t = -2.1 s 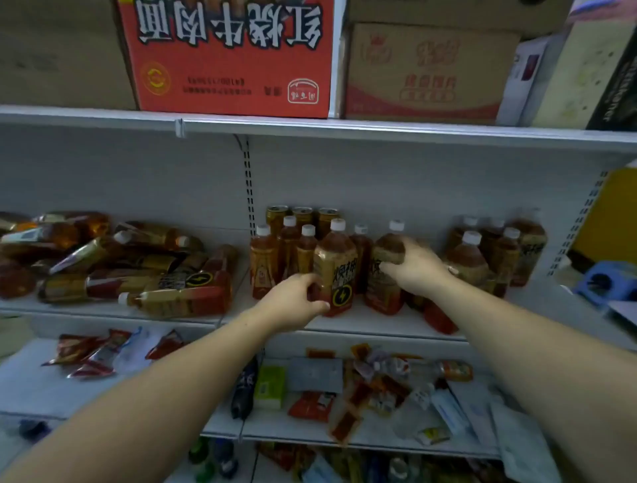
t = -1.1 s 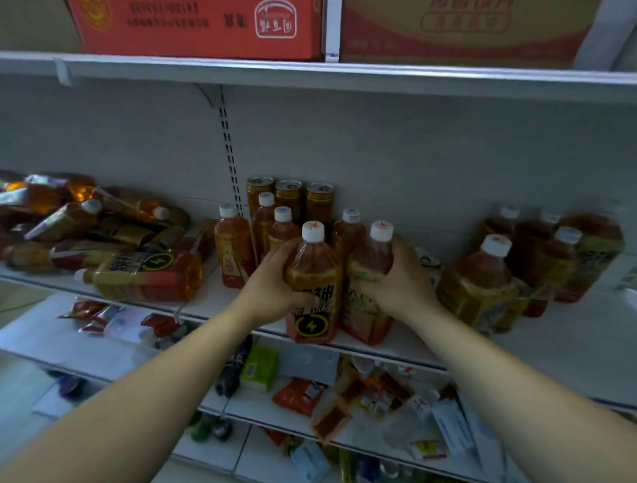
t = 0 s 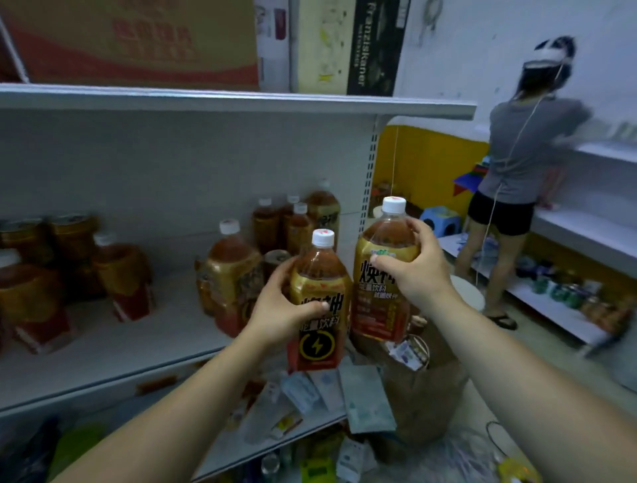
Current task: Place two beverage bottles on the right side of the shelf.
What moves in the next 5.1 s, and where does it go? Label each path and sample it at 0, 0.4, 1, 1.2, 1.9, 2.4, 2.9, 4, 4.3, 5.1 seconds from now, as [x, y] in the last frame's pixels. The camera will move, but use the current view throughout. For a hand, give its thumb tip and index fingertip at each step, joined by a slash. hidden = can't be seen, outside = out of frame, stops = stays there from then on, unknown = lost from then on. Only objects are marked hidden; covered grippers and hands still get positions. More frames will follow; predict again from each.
large energy drink bottle with lightning label: [318, 303] [344, 267] [349, 236] [349, 232] [340, 227] stops
large energy drink bottle with lightning label: [385, 271] [392, 249] [370, 223] [365, 220] [355, 212] [363, 210] [358, 197] stops
large energy drink bottle with lightning label: [235, 279] [235, 279] [235, 279] [235, 279] [235, 279] [235, 279] [235, 279] [348, 259] [364, 248] [370, 227]
left hand: [330, 306]/[303, 257] [354, 272]/[325, 236] [348, 243]/[329, 209] [359, 241]/[328, 204] [349, 233]/[319, 203] [349, 233]/[318, 203] [282, 244]/[255, 207] [300, 278]/[285, 250] [294, 276]/[274, 247] [279, 275]/[273, 246]
right hand: [370, 255]/[398, 216] [377, 239]/[396, 211] [367, 222]/[367, 202] [361, 227]/[363, 197] [350, 220]/[353, 189] [348, 200]/[355, 176] [294, 201]/[292, 173] [341, 249]/[344, 223] [353, 247]/[367, 213] [360, 226]/[371, 192]

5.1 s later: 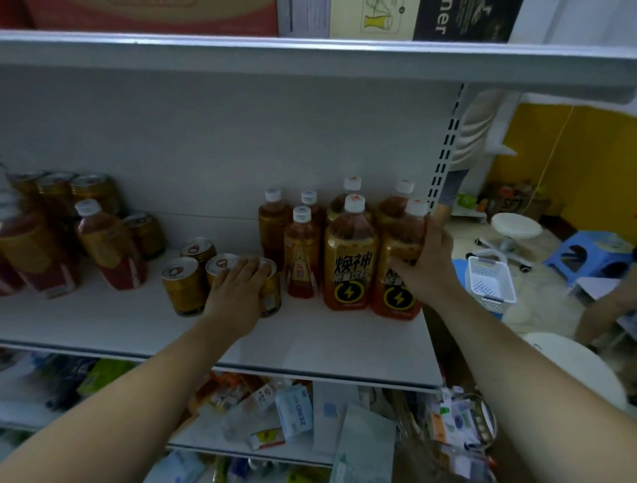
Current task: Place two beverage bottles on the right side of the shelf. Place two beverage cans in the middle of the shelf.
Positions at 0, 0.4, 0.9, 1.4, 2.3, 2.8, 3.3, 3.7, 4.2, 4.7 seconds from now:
gold drink can: [185, 286] [185, 286] [179, 288] [79, 306] outside stops
gold drink can: [267, 287] [267, 287] [254, 284] [124, 308] [28, 289] stops
small amber drink bottle with white cap: outside outside outside outside outside outside outside [87, 319] [222, 308] [258, 272]
small amber drink bottle with white cap: [35, 254] [35, 254] [35, 254] [35, 254] [35, 254] [28, 233] outside [167, 334] [288, 314] [304, 283]
left hand: [261, 290]/[264, 253] [250, 287]/[244, 246] [187, 294]/[180, 260] [88, 313]/[73, 269] outside outside outside [80, 328]/[97, 277] [225, 318]/[227, 268] [255, 278]/[261, 242]
right hand: [388, 256]/[422, 210] [384, 242]/[430, 200] [227, 291]/[258, 263] [106, 311]/[125, 281] outside/[49, 238] outside/[15, 198] outside [138, 299]/[155, 278] [262, 296]/[285, 270] [280, 275]/[312, 240]

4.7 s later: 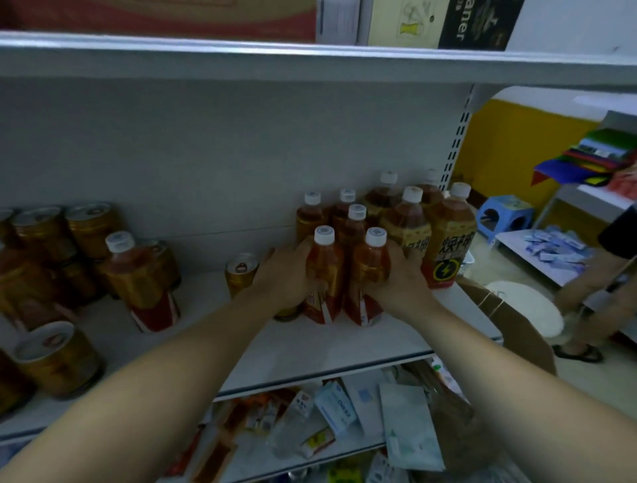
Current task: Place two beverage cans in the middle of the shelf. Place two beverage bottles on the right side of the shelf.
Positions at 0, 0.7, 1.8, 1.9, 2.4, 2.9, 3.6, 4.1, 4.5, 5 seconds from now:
gold drink can: [242, 275] [238, 289] [119, 380] [69, 409] outside outside stops
gold drink can: [287, 304] [287, 304] [204, 339] [164, 357] [73, 378] [59, 357] stops
small amber drink bottle with white cap: [323, 276] [316, 248] stops
small amber drink bottle with white cap: [25, 289] [25, 289] [25, 289] [25, 289] [25, 289] [25, 289] outside [59, 275] [231, 320] [320, 287]
small amber drink bottle with white cap: [139, 284] [139, 284] [139, 284] [139, 284] [139, 284] [139, 284] [131, 278] [184, 275] [340, 321] [381, 299]
left hand: [331, 282]/[320, 246] [301, 282]/[266, 255] [123, 394]/[114, 325] [71, 419]/[64, 345] outside outside outside [103, 267]/[83, 224] [259, 318]/[247, 283] [333, 305]/[319, 244]
right hand: [356, 273]/[374, 235] [358, 267]/[394, 221] [176, 359]/[198, 308] [136, 381]/[153, 331] [37, 412]/[70, 336] [7, 337]/[62, 285] [109, 277]/[139, 243] [179, 261]/[191, 232] [327, 302]/[338, 276] [359, 307]/[388, 253]

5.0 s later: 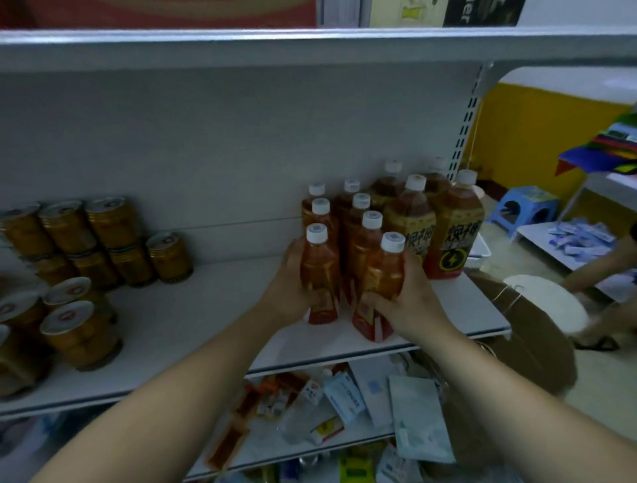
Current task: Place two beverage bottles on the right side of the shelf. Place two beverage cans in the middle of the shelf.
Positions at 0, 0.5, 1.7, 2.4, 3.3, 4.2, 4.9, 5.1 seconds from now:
gold drink can: [20, 314] [20, 314] [20, 314] [33, 284] stops
gold drink can: [76, 297] [76, 297] [76, 297] [74, 275] stops
gold drink can: [14, 359] [14, 359] [11, 359] [45, 325] [35, 331] [14, 321] stops
gold drink can: [82, 335] [82, 335] [74, 337] [81, 318] [61, 314] stops
gold drink can: [169, 256] [169, 256] [169, 256] [169, 256] [116, 288] [117, 279] stops
small amber drink bottle with white cap: [320, 274] [332, 265] [323, 258] stops
left hand: [334, 293]/[320, 233] [353, 283]/[342, 221] outside [33, 336]/[40, 270] [57, 319]/[53, 266] outside outside outside
right hand: [360, 295]/[389, 241] [354, 296]/[390, 245] [49, 338]/[89, 283] [32, 308]/[73, 267] [105, 290]/[109, 271] outside outside outside

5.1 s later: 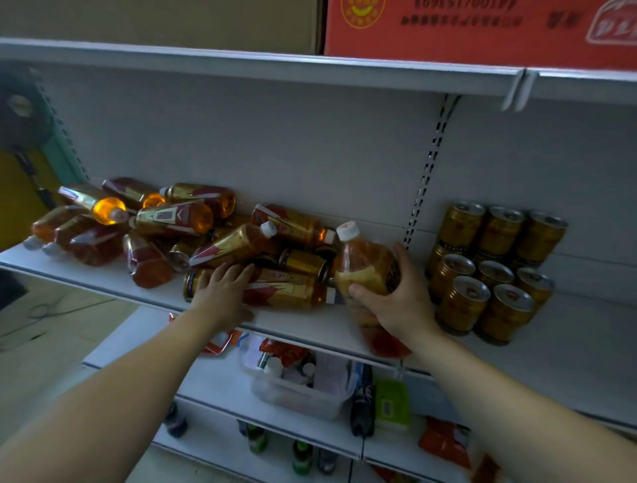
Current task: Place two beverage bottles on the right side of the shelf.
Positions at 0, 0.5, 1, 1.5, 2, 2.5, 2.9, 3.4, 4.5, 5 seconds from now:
large energy drink bottle with lightning label: [370, 289] [380, 291] [391, 296] [442, 320] outside outside outside outside outside outside
small amber drink bottle with white cap: [284, 290] [289, 291] [306, 273] [358, 298] [564, 366] outside outside outside outside outside
left hand: [255, 309]/[252, 256] [274, 302]/[273, 255] [312, 287]/[309, 246] [369, 304]/[353, 269] [582, 379]/[554, 326] outside outside outside outside outside
right hand: [352, 287]/[388, 240] [364, 289]/[393, 255] [373, 297]/[416, 248] [415, 318]/[466, 274] outside outside outside outside outside outside

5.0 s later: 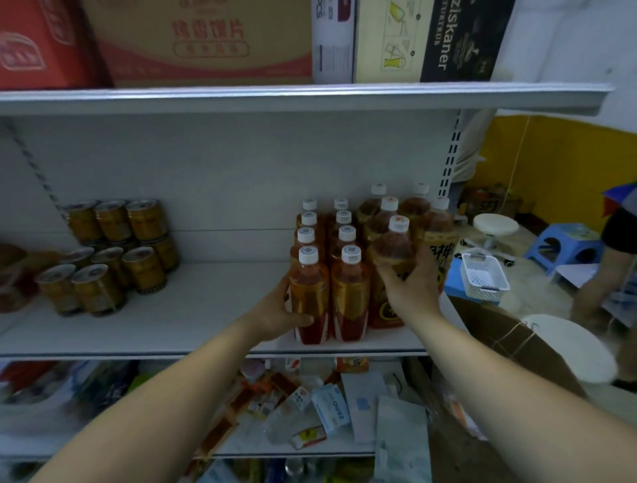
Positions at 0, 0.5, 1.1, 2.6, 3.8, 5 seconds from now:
large energy drink bottle with lightning label: [391, 273] [384, 257] stops
small amber drink bottle with white cap: outside outside outside outside outside [219, 280]
small amber drink bottle with white cap: outside outside outside outside outside [239, 283]
left hand: [313, 318]/[298, 271] [147, 288]/[152, 244] outside outside outside [220, 306]/[212, 267]
right hand: [378, 257]/[406, 237] [186, 225]/[217, 193] outside outside outside/[8, 272] [233, 275]/[268, 254]

